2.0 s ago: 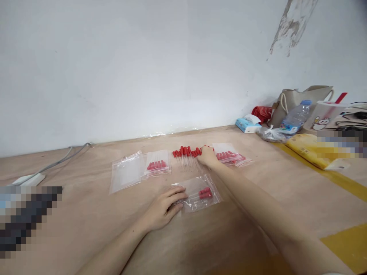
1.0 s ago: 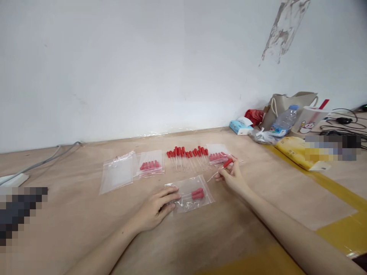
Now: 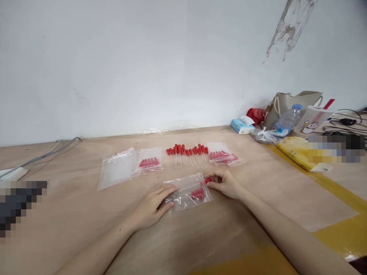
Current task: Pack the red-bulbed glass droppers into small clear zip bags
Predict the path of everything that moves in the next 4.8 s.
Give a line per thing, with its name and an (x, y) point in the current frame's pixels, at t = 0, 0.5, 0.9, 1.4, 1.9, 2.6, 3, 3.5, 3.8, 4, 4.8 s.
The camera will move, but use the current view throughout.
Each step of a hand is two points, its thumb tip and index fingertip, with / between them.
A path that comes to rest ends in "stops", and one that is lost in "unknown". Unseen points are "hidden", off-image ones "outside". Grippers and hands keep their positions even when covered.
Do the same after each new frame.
red-bulbed glass dropper: (200, 186) (188, 189) (188, 189) (186, 186) (186, 186) (186, 185) (186, 184) hidden hidden hidden hidden
red-bulbed glass dropper: hidden hidden hidden (197, 150) (217, 170) (198, 183) (193, 184) (186, 184) hidden hidden hidden
red-bulbed glass dropper: hidden hidden hidden hidden (193, 156) (193, 156) (193, 156) (193, 156) (193, 156) (193, 156) (219, 169)
right hand: (207, 184)/(205, 179) (210, 172)/(207, 167) (191, 157)/(193, 157) (195, 150)/(198, 153) (216, 166)/(223, 158) (205, 182)/(200, 178) (203, 184)/(204, 186) (201, 192)/(204, 192) (203, 168)/(203, 169) (195, 155)/(193, 154) (221, 164)/(226, 161)

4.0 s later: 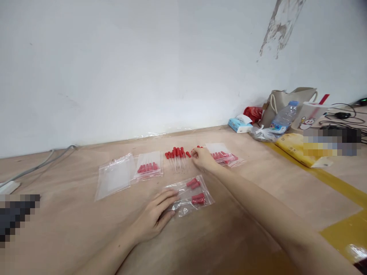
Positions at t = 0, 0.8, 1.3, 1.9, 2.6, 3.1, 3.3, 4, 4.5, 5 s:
small clear zip bag: (189, 196) (189, 195) (189, 194) (190, 196) (203, 197) (176, 207) (158, 185) (149, 166) stops
small clear zip bag: (114, 176) (114, 176) (114, 176) (114, 176) (114, 176) (114, 176) (114, 176) (117, 173) (125, 166) (183, 203)
red-bulbed glass dropper: (192, 159) (220, 171) (203, 188) (192, 192) hidden hidden hidden hidden hidden hidden
left hand: (173, 211)/(181, 199) (174, 210)/(183, 198) (173, 210)/(182, 196) (174, 210)/(182, 197) (166, 198)/(168, 188) (176, 202)/(174, 193) (160, 181)/(156, 170) (120, 180)/(115, 178) (126, 181)/(132, 165) (167, 219)/(176, 200)
right hand: (194, 158)/(192, 157) (222, 166)/(227, 162) (209, 187)/(209, 185) (207, 187)/(198, 190) (213, 175)/(217, 180) (200, 210)/(200, 204) (207, 201)/(206, 197) (208, 195)/(207, 194) (202, 185)/(205, 186) (193, 158)/(195, 158)

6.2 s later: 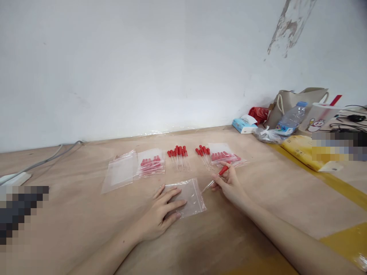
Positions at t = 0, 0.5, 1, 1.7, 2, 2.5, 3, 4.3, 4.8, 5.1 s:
red-bulbed glass dropper: (216, 178) (197, 192) (192, 197) (189, 204) (190, 202) (189, 203) (189, 203) (189, 203) hidden hidden
red-bulbed glass dropper: hidden hidden hidden hidden hidden hidden (210, 162) (188, 198) stops
left hand: (178, 213)/(187, 202) (178, 213)/(184, 191) (175, 209)/(181, 189) (173, 212)/(180, 200) (171, 207)/(180, 202) (171, 207)/(180, 203) (171, 206)/(180, 202) (174, 208)/(180, 195) (172, 209)/(180, 199) (172, 208)/(180, 199)
right hand: (212, 174)/(219, 164) (204, 194)/(204, 191) (199, 198)/(198, 196) (204, 204)/(199, 199) (211, 189)/(201, 188) (202, 154)/(204, 153) (209, 154)/(212, 145) (206, 187)/(203, 185) (198, 154)/(200, 151) (209, 157)/(213, 145)

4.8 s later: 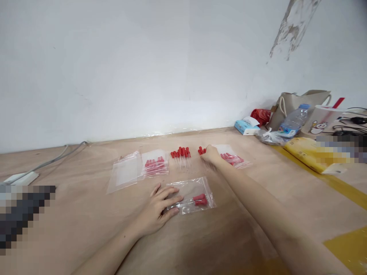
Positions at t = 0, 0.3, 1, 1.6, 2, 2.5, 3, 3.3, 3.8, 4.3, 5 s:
red-bulbed glass dropper: hidden (213, 159) (206, 187) (193, 195) (192, 194) (192, 194) (192, 194) (192, 194) (193, 194) hidden hidden
red-bulbed glass dropper: hidden hidden hidden hidden hidden hidden (212, 153) (225, 166) (223, 173) (208, 182) (192, 189)
left hand: (177, 209)/(184, 199) (176, 208)/(184, 199) (178, 209)/(183, 190) (178, 208)/(187, 197) (178, 209)/(187, 199) (177, 208)/(187, 199) (176, 208)/(187, 199) (177, 208)/(186, 200) (177, 208)/(186, 198) (178, 208)/(185, 193) (178, 209)/(186, 200)
right hand: (201, 155)/(203, 152) (212, 158)/(216, 146) (215, 183)/(216, 181) (215, 168)/(212, 170) (213, 156)/(212, 157) (209, 156)/(210, 154) (210, 150)/(211, 156) (223, 163)/(225, 153) (224, 166)/(231, 166) (215, 179)/(217, 178) (212, 163)/(211, 162)

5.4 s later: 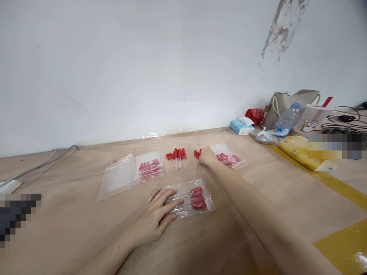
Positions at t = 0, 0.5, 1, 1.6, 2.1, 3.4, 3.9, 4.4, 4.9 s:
small clear zip bag: (190, 199) (191, 199) (189, 199) (189, 198) (189, 198) (218, 158) stops
small clear zip bag: (117, 176) (117, 176) (117, 176) (117, 176) (117, 176) (117, 176) (121, 172) (153, 168) (188, 206)
red-bulbed glass dropper: (211, 166) (221, 175) (214, 178) (205, 186) (188, 198) hidden hidden hidden hidden
red-bulbed glass dropper: hidden hidden hidden hidden hidden hidden (198, 156) (204, 150) (219, 178)

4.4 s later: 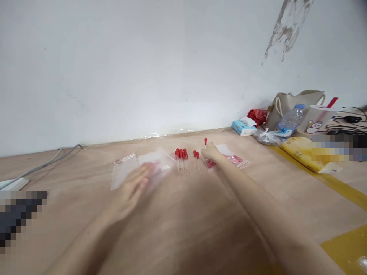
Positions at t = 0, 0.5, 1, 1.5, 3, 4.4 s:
small clear zip bag: (155, 168) (190, 206) (190, 205) stops
red-bulbed glass dropper: (205, 150) (220, 178) (216, 179) (217, 181) (194, 200) (192, 200)
left hand: (147, 181)/(153, 168) (175, 215)/(182, 200) (176, 213)/(183, 199) (176, 214)/(183, 199) (178, 212)/(185, 196) (175, 214)/(181, 199)
right hand: (200, 151)/(202, 144) (222, 172)/(225, 164) (216, 174)/(223, 169) (220, 175)/(226, 171) (199, 202)/(197, 201) (209, 156)/(209, 144)

